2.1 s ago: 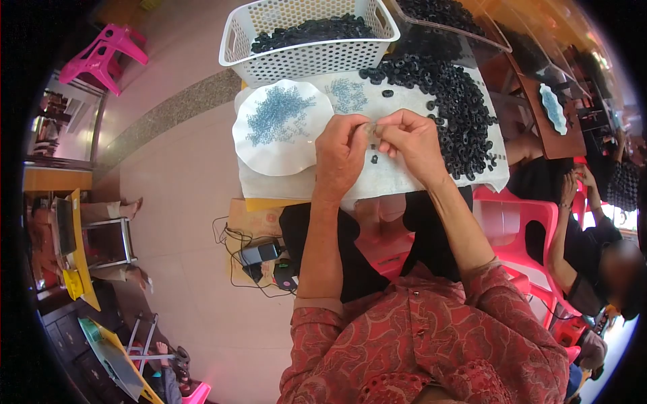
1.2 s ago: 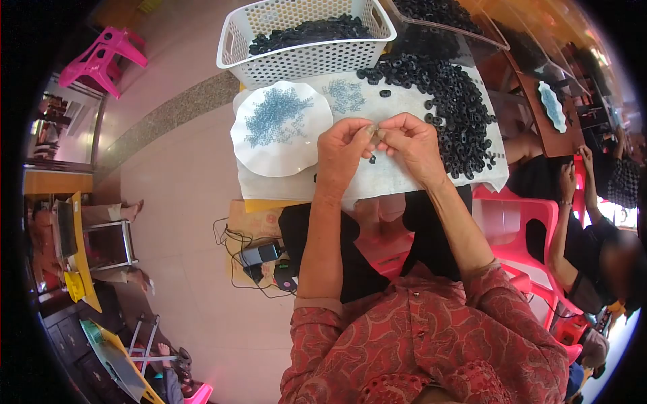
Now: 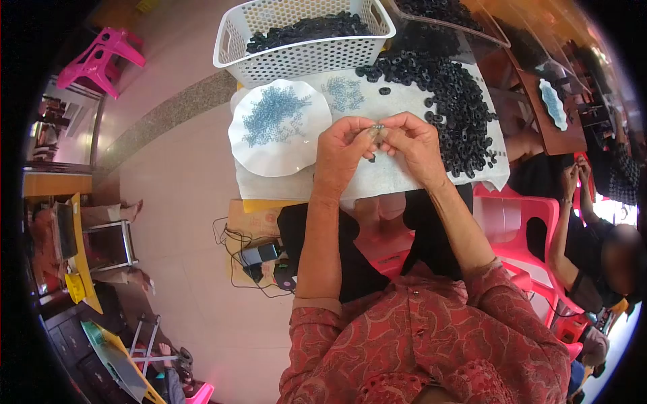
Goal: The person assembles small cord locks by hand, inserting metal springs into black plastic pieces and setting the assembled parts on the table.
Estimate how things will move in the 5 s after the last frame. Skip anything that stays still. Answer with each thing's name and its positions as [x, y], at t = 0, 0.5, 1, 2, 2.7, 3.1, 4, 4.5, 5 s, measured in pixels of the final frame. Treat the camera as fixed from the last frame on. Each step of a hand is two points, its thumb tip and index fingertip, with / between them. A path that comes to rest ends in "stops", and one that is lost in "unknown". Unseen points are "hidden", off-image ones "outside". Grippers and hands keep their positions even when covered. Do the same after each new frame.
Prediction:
right hand: [385, 130]/[382, 126] [383, 131]/[385, 128] [380, 127]/[377, 124] [386, 128]/[382, 118] [381, 125]/[379, 115] [382, 123]/[382, 113] [387, 123]/[388, 116] [383, 129]/[381, 131] [389, 126]/[388, 124]

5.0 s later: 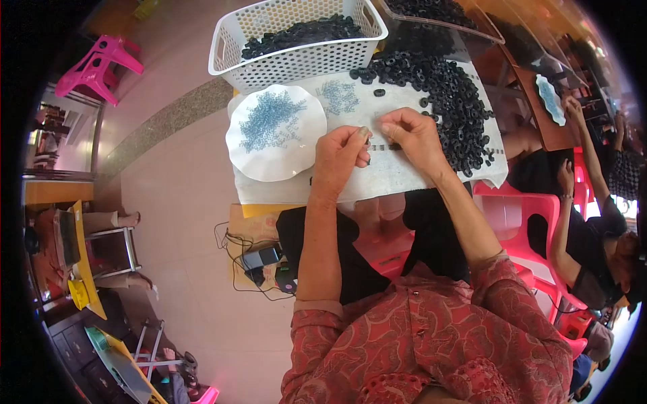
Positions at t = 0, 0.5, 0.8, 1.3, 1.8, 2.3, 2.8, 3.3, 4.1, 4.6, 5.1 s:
black oval cord lock body: hidden [367, 136] [371, 131] [384, 135] [409, 150] [421, 193] [395, 186] [389, 184] [440, 199] stops
small black plastic plunger: [394, 146] [394, 146] [394, 146] [394, 146] [394, 146] [394, 146] [396, 146] [405, 149] [436, 195] stops
left hand: [364, 131]/[370, 138] [361, 128]/[370, 132] [360, 125]/[376, 118] [376, 134]/[382, 120] [407, 153]/[413, 134] [415, 193]/[419, 177] [386, 188]/[392, 171] [380, 187]/[384, 170] [428, 200]/[434, 186] [432, 202]/[439, 188] [435, 203]/[437, 186]
right hand: [384, 128]/[383, 125] [378, 139]/[375, 131] [391, 136]/[391, 133] [396, 142]/[398, 139] [422, 159]/[424, 152] [434, 198]/[435, 199] [410, 158]/[413, 153] [416, 158]/[416, 151] [451, 214]/[451, 203] [453, 214]/[452, 205] [452, 208]/[450, 201]

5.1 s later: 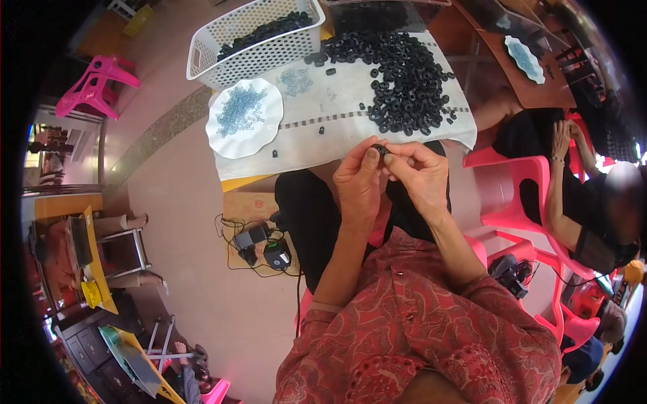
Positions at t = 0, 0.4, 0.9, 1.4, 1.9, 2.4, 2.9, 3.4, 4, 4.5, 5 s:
black oval cord lock body: [379, 149] [376, 149] [372, 151] [366, 151] [370, 153] [365, 158] [365, 160] [361, 159] [356, 157] [292, 161] [263, 165]
small black plastic plunger: [385, 153] [380, 151] [372, 152] [365, 152] [367, 155] hidden hidden hidden hidden hidden hidden
small black plastic plunger: [275, 154] [275, 154] [275, 154] [275, 154] [275, 154] [275, 154] [275, 154] [275, 154] [275, 154] [275, 154] [296, 142]
left hand: [372, 153]/[372, 137] [369, 152]/[368, 137] [365, 155]/[364, 140] [358, 156]/[357, 140] [362, 156]/[362, 143] [356, 159]/[356, 144] [354, 159]/[360, 146] [349, 159]/[357, 145] [343, 155]/[350, 142] [282, 157]/[284, 150] [249, 162]/[253, 154]
right hand: [391, 156]/[387, 150] [389, 151]/[385, 148] [380, 155]/[378, 153] [376, 154]/[372, 151] [377, 158]/[375, 153] [374, 167]/[372, 156] [367, 169]/[374, 159] [360, 167]/[368, 159] [361, 165]/[365, 152] [335, 160]/[331, 153] [283, 160]/[269, 156]

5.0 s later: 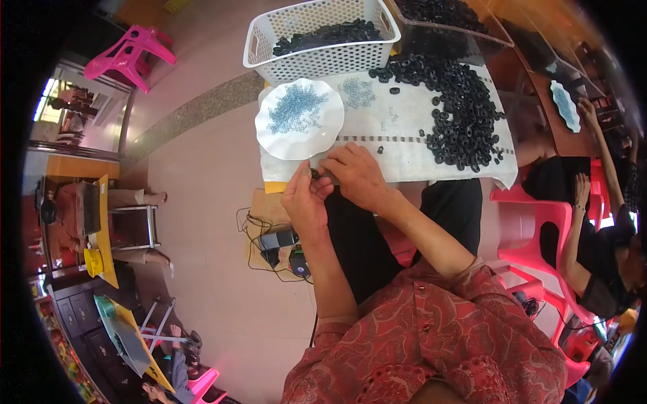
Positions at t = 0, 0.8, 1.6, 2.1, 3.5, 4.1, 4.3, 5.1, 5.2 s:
black oval cord lock body: [314, 174] [331, 162] stops
small black plastic plunger: [356, 157] [395, 147] [408, 155] [423, 169] [405, 194] hidden hidden hidden hidden
small black plastic plunger: [380, 149] [380, 149] [384, 155] [410, 170] [401, 190] hidden hidden hidden hidden
left hand: [304, 169]/[306, 160] [339, 159]/[331, 152] [382, 159]/[381, 151] [409, 177]/[407, 159] [393, 191]/[398, 181] [295, 203]/[294, 206] [295, 201]/[293, 207] [294, 180]/[289, 179] [316, 171]/[311, 169]
right hand: [340, 173]/[327, 167] [401, 149]/[400, 142] [414, 160]/[418, 142] [432, 175]/[439, 155] [409, 195]/[411, 184] [394, 216]/[391, 209] [400, 211]/[398, 205] [429, 137]/[432, 133] [426, 136]/[431, 133]

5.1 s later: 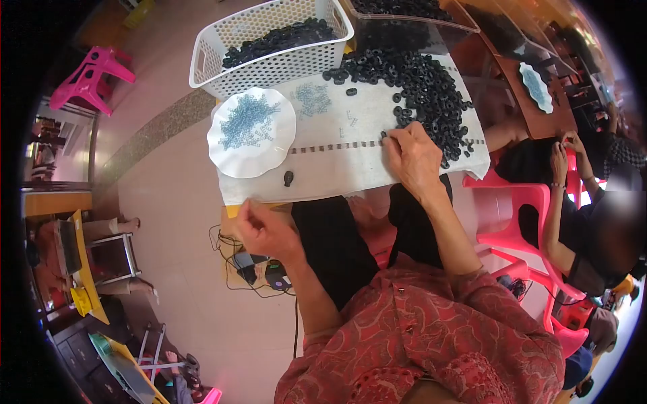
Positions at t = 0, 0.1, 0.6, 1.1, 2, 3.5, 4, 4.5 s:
black oval cord lock body: hidden hidden hidden hidden [350, 157] [382, 179] [370, 186] [361, 184]
left hand: [253, 205]/[249, 204] [274, 193]/[268, 191] [383, 126]/[384, 119] [392, 116]/[392, 108] [353, 166]/[347, 150] [372, 181]/[374, 172] [362, 186]/[363, 176] [352, 184]/[354, 172]
right hand: [392, 140]/[395, 135] [388, 139]/[393, 134] [428, 151]/[431, 149] [420, 165]/[423, 161] [354, 117]/[355, 112] [396, 183]/[401, 179] [387, 201]/[382, 192] [417, 170]/[415, 162]

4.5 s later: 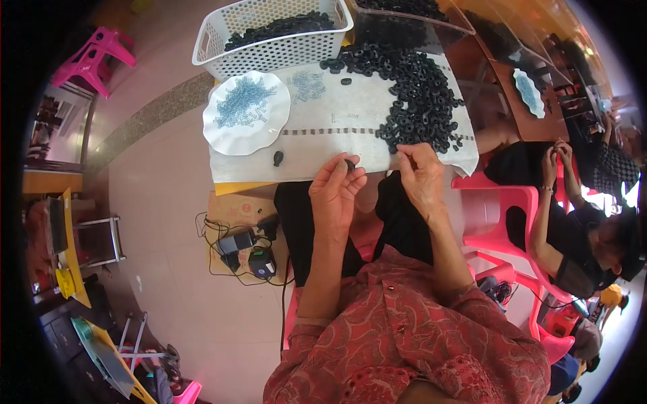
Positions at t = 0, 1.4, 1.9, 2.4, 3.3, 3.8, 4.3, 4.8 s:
black oval cord lock body: [350, 166] [369, 162] [377, 168] [370, 167] [366, 167] stops
small black plastic plunger: hidden [383, 160] [389, 166] [383, 170] [377, 171] [375, 171] hidden hidden
left hand: [340, 165]/[344, 155] [357, 162]/[360, 152] [369, 170]/[370, 158] [362, 169]/[363, 156] [356, 170]/[360, 157] stops
right hand: [405, 156]/[404, 148] [385, 168]/[387, 156] [394, 173]/[394, 163] [385, 177]/[386, 166] [383, 175]/[380, 167] [380, 177]/[380, 172] [378, 177]/[378, 174] [375, 177]/[373, 171]

